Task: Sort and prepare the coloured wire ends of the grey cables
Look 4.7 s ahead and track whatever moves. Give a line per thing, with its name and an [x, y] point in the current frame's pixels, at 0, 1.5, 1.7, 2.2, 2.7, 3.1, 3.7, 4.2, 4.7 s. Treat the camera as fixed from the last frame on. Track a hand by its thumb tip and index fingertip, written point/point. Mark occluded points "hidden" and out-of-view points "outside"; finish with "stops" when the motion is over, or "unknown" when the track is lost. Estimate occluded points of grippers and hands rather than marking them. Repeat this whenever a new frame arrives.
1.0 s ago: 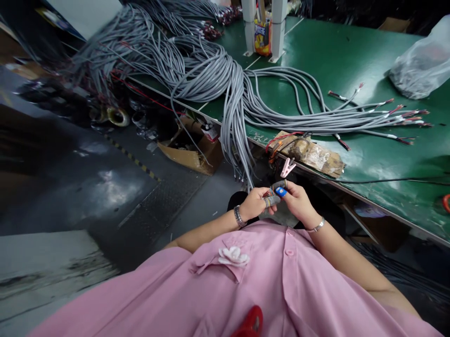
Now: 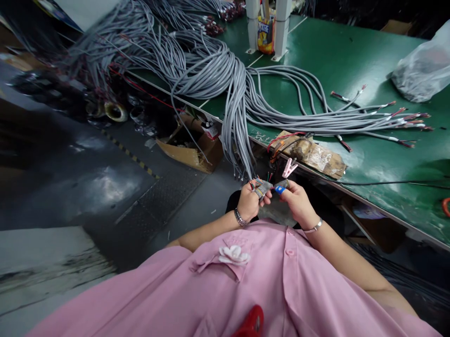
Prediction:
left hand: [269, 186]/[268, 189] [273, 189]/[271, 195] [272, 189]/[271, 195] [271, 187]/[268, 192] [280, 183]/[278, 188] [283, 186]/[280, 191] [278, 187]/[274, 191] [279, 183]/[277, 187] [278, 182]/[276, 186]
right hand: [277, 188]/[278, 190] [278, 187]/[280, 180] [279, 187]/[281, 182] [286, 182]/[286, 181] [300, 163]/[288, 172] [300, 157]/[288, 165] [303, 161]/[288, 169] [298, 162]/[290, 168] [298, 162]/[289, 164]

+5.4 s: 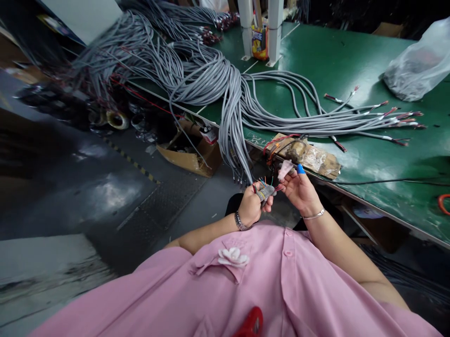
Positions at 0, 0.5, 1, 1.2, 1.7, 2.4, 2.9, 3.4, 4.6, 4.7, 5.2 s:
right hand: [300, 165]/[287, 170] [276, 189]/[276, 190] [292, 174]/[283, 182] [290, 167]/[283, 175] [293, 161]/[285, 169] [292, 163]/[283, 169] [295, 161]/[284, 168] [278, 186]/[277, 187] [278, 185]/[278, 188] [277, 186]/[278, 189] [297, 166]/[285, 174]

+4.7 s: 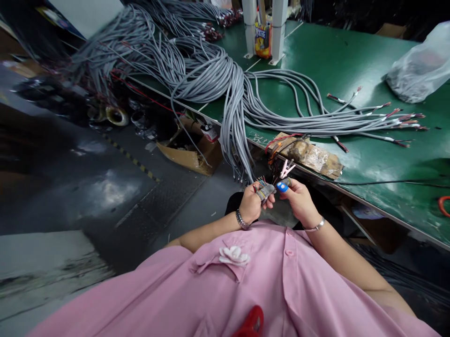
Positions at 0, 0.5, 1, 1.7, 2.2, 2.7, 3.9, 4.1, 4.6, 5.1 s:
right hand: [279, 185]/[280, 188] [300, 166]/[286, 173] [294, 160]/[284, 166] [294, 162]/[285, 168] [295, 159]/[285, 166] [299, 170]/[282, 178] [288, 179]/[285, 184] [294, 168]/[283, 175] [295, 162]/[286, 168] [301, 161]/[285, 169]

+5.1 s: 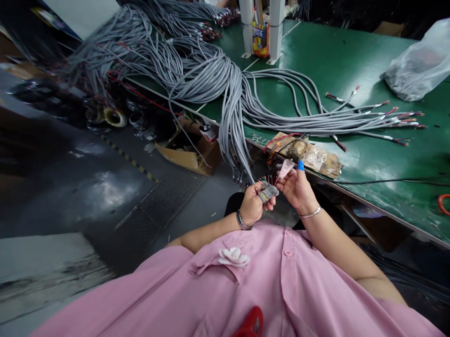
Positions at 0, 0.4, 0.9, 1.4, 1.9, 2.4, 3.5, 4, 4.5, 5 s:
grey cable with coloured wire ends: [252, 179] [253, 176] [253, 176] [253, 177] [249, 188] [246, 185] [250, 194] [240, 194] [245, 203] [246, 200]
left hand: [275, 188]/[274, 193] [275, 185]/[276, 190] [276, 182]/[276, 187] [274, 186]/[274, 192] [271, 195]/[277, 193] [259, 200]/[258, 198] [262, 207]/[262, 203] [262, 206]/[262, 204] [273, 226]/[277, 220] [278, 223]/[281, 217]

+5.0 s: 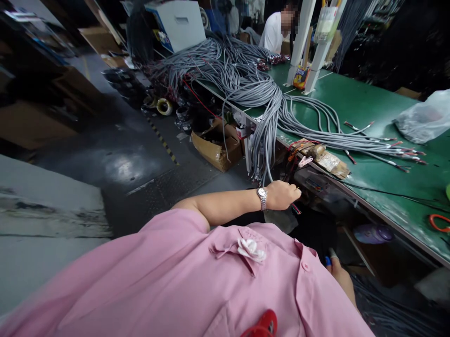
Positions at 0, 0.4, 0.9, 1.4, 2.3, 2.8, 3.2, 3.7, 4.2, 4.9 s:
grey cable with coloured wire ends: [270, 176] [269, 171] [273, 164] [274, 169] [272, 164] [273, 162] [277, 162] [278, 163] [276, 163] [281, 165]
left hand: [292, 198]/[295, 196] [294, 188]/[293, 192] [294, 182]/[292, 179] [297, 190]/[294, 191] [288, 173]/[285, 179] [283, 174]/[281, 177] [280, 175]/[277, 174] [281, 177]/[277, 175] [278, 177]/[274, 175] [282, 178]/[279, 175]

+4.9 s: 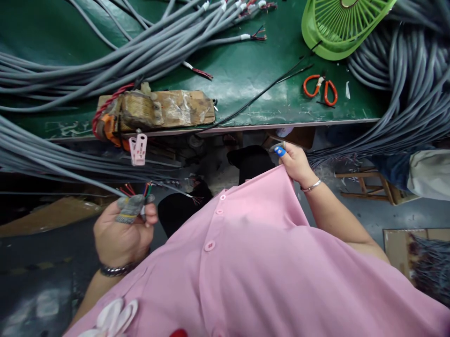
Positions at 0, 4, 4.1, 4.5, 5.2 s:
left hand: [146, 202]/[140, 200] [199, 72]/[175, 68] [200, 83]/[176, 76] [277, 168]/[262, 165] [294, 208]/[288, 205]
right hand: [276, 149]/[272, 153] [235, 35]/[224, 28] [234, 36]/[226, 35] [241, 32]/[236, 43] [243, 26]/[235, 45]

